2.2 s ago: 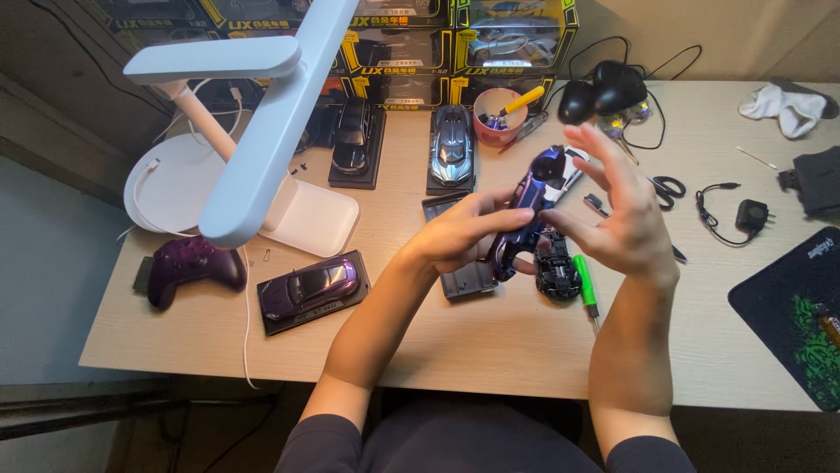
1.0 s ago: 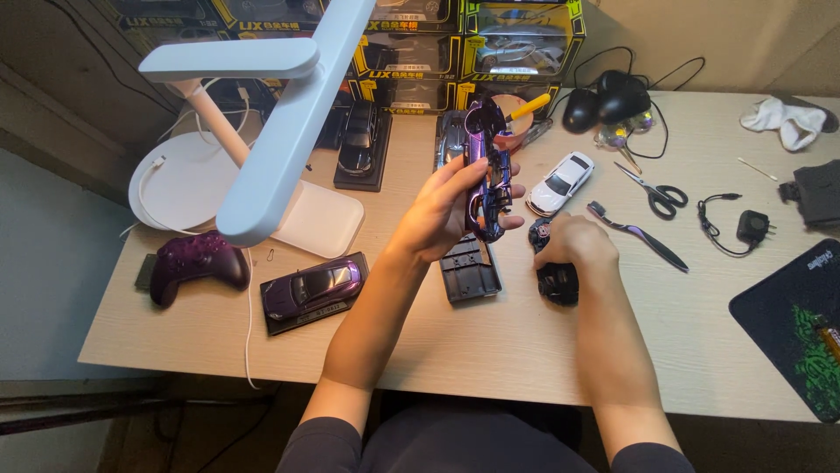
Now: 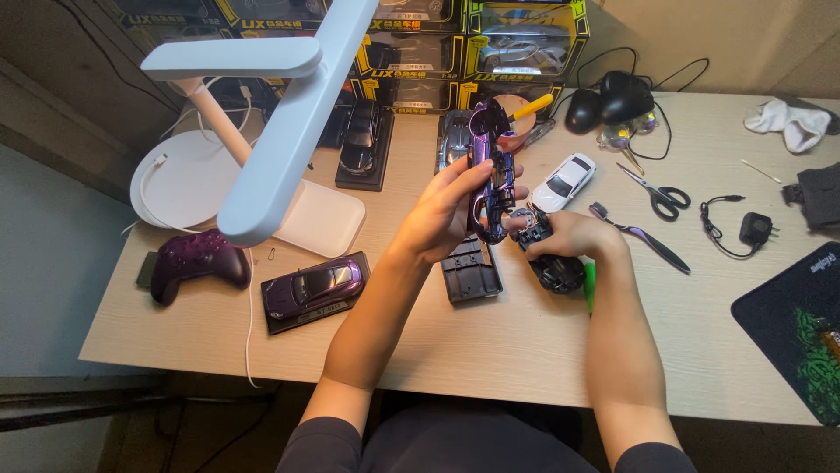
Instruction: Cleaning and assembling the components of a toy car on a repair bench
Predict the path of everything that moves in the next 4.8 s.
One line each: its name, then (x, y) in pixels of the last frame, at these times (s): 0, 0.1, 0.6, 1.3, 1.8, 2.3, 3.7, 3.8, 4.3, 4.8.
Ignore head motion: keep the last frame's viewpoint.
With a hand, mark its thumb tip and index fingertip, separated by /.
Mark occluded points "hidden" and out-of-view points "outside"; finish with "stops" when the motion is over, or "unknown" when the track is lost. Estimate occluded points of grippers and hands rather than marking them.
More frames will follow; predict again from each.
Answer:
purple-blue toy car body shell: (490, 169) (490, 169) (489, 169) (503, 172) (522, 192) (518, 186) (529, 185) (533, 185) (547, 195) (553, 202)
black toy car chassis with wheels: (547, 252) (546, 248) (547, 220) (558, 192) (529, 234) hidden hidden hidden hidden hidden
left hand: (491, 162)/(505, 158) (491, 162)/(505, 158) (491, 160)/(506, 159) (514, 176)/(510, 168) (536, 212)/(501, 172) (534, 214)/(497, 170) (484, 240)/(508, 159) (487, 238)/(507, 156) (516, 204)/(518, 197) (518, 211)/(521, 205)
right hand: (523, 257)/(539, 249) (522, 256)/(532, 248) (526, 208)/(517, 197) (625, 143)/(546, 151) (581, 140)/(504, 155) (572, 146)/(496, 157) (507, 184)/(508, 173) (512, 185)/(514, 164) (572, 191)/(547, 140) (584, 185)/(557, 143)

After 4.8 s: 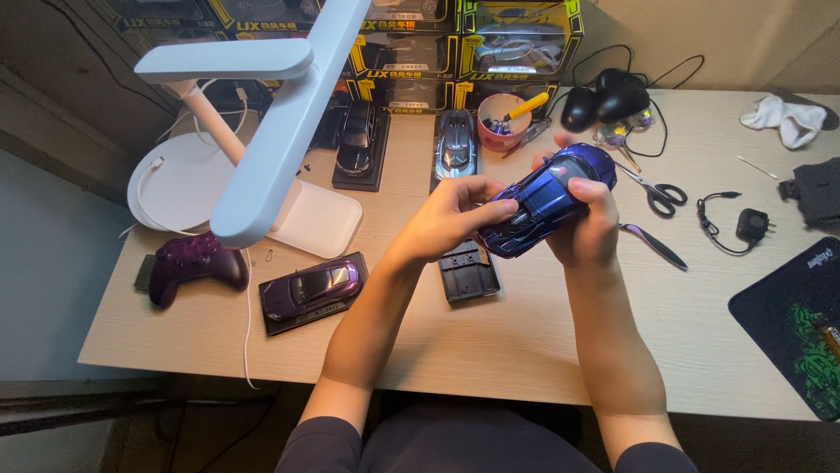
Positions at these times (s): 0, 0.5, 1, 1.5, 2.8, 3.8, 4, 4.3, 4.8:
purple-blue toy car body shell: (549, 198) (563, 189) (560, 180) (556, 179) (541, 161) (549, 203) (548, 207) (547, 210) (547, 215)
left hand: (514, 208)/(517, 202) (513, 194)/(523, 197) (510, 192)/(520, 174) (511, 199)/(514, 169) (465, 158)/(483, 155) (512, 234)/(495, 159) (498, 221)/(499, 188) (497, 228)/(498, 197) (496, 231)/(498, 201)
right hand: (579, 182)/(553, 140) (595, 175)/(577, 137) (602, 169)/(575, 136) (568, 174)/(573, 133) (581, 210)/(595, 123) (569, 229)/(603, 196) (570, 233)/(599, 202) (571, 237)/(600, 206) (560, 240)/(599, 209)

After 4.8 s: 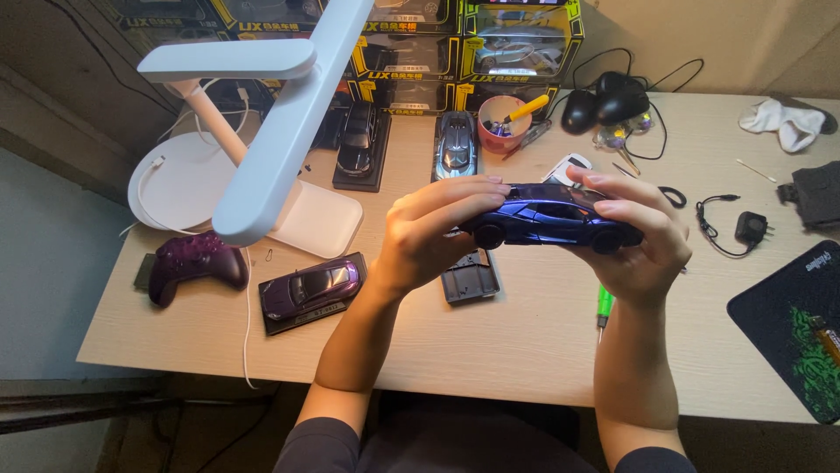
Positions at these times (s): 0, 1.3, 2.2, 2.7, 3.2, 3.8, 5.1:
purple-blue toy car body shell: (549, 214) (541, 240) (536, 231) (533, 232) (530, 219) (530, 216) (538, 214)
black toy car chassis with wheels: (549, 243) (544, 273) (539, 265) (533, 264) (532, 249) (528, 249) hidden
left hand: (498, 230)/(500, 200) (482, 243)/(491, 213) (463, 237)/(475, 209) (471, 251)/(479, 219) (470, 250)/(480, 211) (474, 234)/(471, 203) (479, 221)/(494, 225)
right hand: (562, 240)/(600, 208) (592, 261)/(595, 241) (592, 249)/(607, 224) (587, 241)/(603, 226) (578, 237)/(596, 223) (570, 238)/(617, 206) (534, 265)/(619, 161)

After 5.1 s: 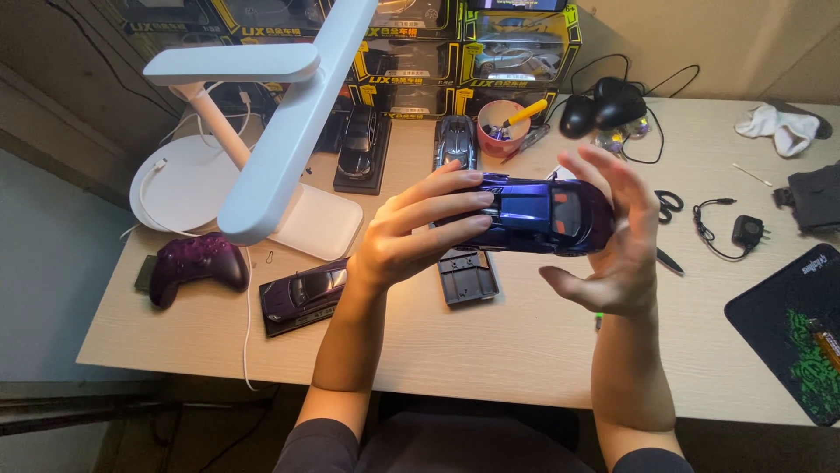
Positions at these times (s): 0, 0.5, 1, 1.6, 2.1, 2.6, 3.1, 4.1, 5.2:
purple-blue toy car body shell: (535, 215) (529, 219) (491, 230) (478, 171) hidden hidden hidden hidden hidden
black toy car chassis with wheels: hidden hidden hidden (466, 195) (423, 156) (429, 157) (430, 158) (434, 240) (413, 245)
black plastic display base: (466, 268) (466, 268) (466, 268) (466, 268) (461, 247) (458, 250) (461, 247) (473, 232) (461, 244)
left hand: (478, 222)/(492, 226) (482, 221)/(499, 216) (468, 291)/(481, 186) (473, 210)/(473, 134) (420, 144)/(441, 136) (426, 144)/(456, 134) (425, 144)/(455, 132) (411, 212)/(469, 219) (385, 222)/(437, 220)
right hand: (531, 266)/(613, 164) (517, 252)/(536, 185) (494, 246)/(497, 199) (520, 222)/(554, 153) (467, 281)/(465, 283) (464, 281)/(465, 280) (462, 290)/(465, 286) (464, 284)/(468, 280) (455, 294)/(458, 290)

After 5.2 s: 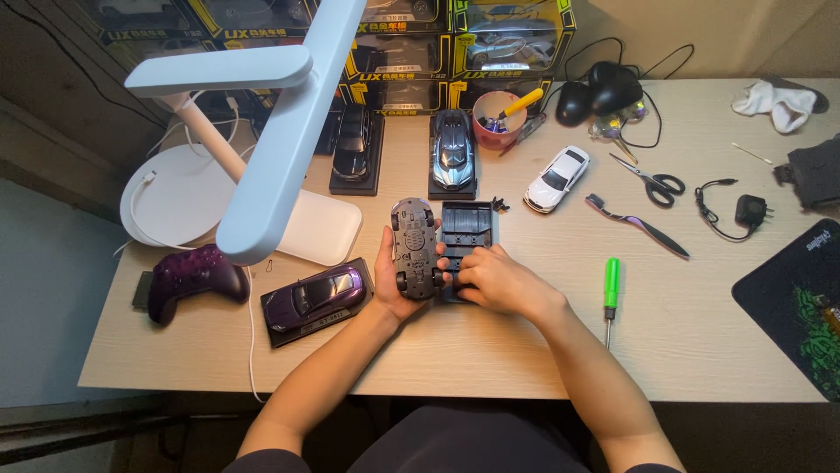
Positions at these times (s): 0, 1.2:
right hand: (461, 296)/(464, 291) (472, 310)/(480, 302)

